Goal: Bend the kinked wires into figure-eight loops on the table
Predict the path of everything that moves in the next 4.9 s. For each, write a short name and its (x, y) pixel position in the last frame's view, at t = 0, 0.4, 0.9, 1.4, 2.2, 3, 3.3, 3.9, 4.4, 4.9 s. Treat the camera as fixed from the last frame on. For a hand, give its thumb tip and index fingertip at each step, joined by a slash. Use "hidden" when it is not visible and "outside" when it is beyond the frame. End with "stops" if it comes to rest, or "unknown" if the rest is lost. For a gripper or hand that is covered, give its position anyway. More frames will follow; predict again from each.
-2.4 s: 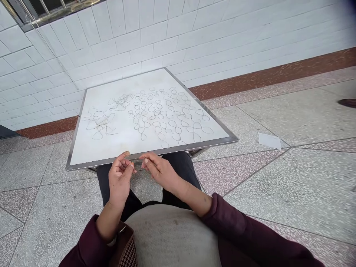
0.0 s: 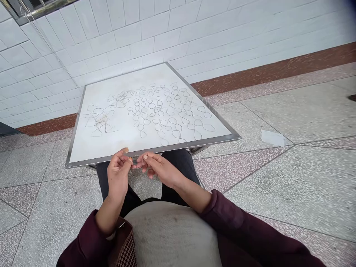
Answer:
left hand: (132, 158)/(127, 150) (129, 157)/(125, 149) (131, 157)/(126, 149) (132, 157)/(127, 149) (132, 158)/(126, 149) (141, 166)/(136, 152) (140, 162)/(136, 151) (140, 163)/(135, 154) stops
right hand: (141, 155)/(137, 162) (140, 161)/(138, 164) (141, 160)/(140, 159) (142, 160)/(142, 158) (142, 158)/(141, 161) (140, 164)/(139, 164) (143, 157)/(144, 159) (142, 160)/(142, 162) (141, 161)/(142, 162) (142, 162)/(145, 164)

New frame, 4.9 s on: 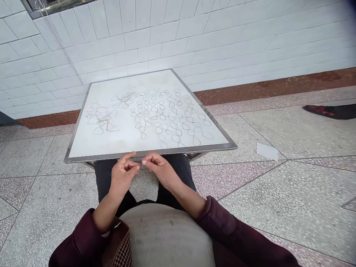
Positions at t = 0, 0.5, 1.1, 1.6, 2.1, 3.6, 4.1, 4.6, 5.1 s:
thin wire bent into a figure-eight: (141, 163) (140, 164) (146, 171) (146, 170) (145, 165) (129, 144) (131, 138) (133, 136) (134, 138)
left hand: (140, 165)/(136, 154) (140, 165)/(134, 151) (146, 172)/(132, 151) (150, 171)/(138, 152) (148, 166)/(138, 150) (130, 147)/(122, 136) (133, 140)/(127, 129) (137, 138)/(127, 126) (135, 138)/(128, 129)
right hand: (142, 161)/(145, 163) (142, 161)/(145, 164) (151, 171)/(136, 165) (153, 168)/(141, 168) (151, 160)/(140, 164) (128, 138)/(127, 141) (131, 134)/(131, 137) (134, 136)/(132, 136) (135, 134)/(135, 137)

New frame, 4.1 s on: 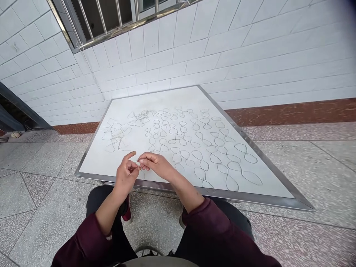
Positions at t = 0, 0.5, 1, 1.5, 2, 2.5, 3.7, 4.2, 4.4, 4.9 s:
thin wire bent into a figure-eight: (139, 165) (141, 164) (141, 167) (141, 162) (131, 167) (130, 168) (134, 171) (133, 171) (134, 171) (130, 171)
left hand: (141, 168)/(136, 152) (144, 167)/(136, 150) (141, 167)/(136, 154) (131, 167)/(126, 161) (131, 172)/(125, 164) (130, 172)/(122, 162) (134, 176)/(128, 165) (131, 176)/(126, 168) stops
right hand: (139, 161)/(139, 163) (140, 165)/(139, 164) (142, 163)/(142, 165) (145, 159)/(143, 159) (136, 180)/(131, 178) (136, 179)/(133, 173) (137, 170)/(137, 168) (135, 173)/(136, 169) (135, 174)/(136, 167) (134, 177)/(129, 166)

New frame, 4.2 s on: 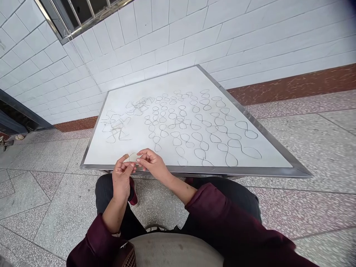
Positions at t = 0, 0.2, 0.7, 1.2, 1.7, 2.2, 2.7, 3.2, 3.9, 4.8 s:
left hand: (133, 162)/(128, 156) (133, 162)/(128, 156) (132, 162)/(126, 155) (135, 165)/(128, 154) (139, 166)/(133, 155) (139, 167)/(132, 155) (139, 166)/(133, 155) (135, 165)/(127, 154) (138, 166)/(130, 154) (134, 163)/(129, 155)
right hand: (137, 160)/(138, 156) (136, 160)/(137, 155) (136, 164)/(131, 154) (136, 162)/(130, 157) (137, 160)/(136, 162) (140, 161)/(136, 163) (140, 161)/(134, 161) (137, 157)/(136, 160) (137, 156)/(135, 158) (141, 150)/(138, 152)

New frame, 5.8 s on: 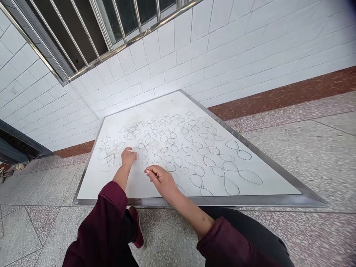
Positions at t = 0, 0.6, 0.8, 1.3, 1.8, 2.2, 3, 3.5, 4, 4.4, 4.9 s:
thin wire bent into a figure-eight: (138, 163) (140, 156) stops
kinked thin wire: (115, 164) (115, 164) (116, 164) (120, 163) (119, 171) (117, 174) (117, 174) (120, 177) (126, 168) (116, 171) (117, 172)
kinked thin wire: hidden hidden hidden hidden (106, 166) (104, 168) (103, 169) (102, 171) (101, 170) (97, 169) (97, 169)
right hand: (148, 170)/(146, 174) (158, 162)/(155, 165) (159, 161)/(157, 164) (149, 172)/(147, 175) (140, 180)/(139, 183) (143, 179)/(141, 179) (132, 183)/(129, 186) (131, 175)/(132, 178) (135, 175)/(136, 177) (130, 180)/(128, 182) (128, 189)/(127, 191)

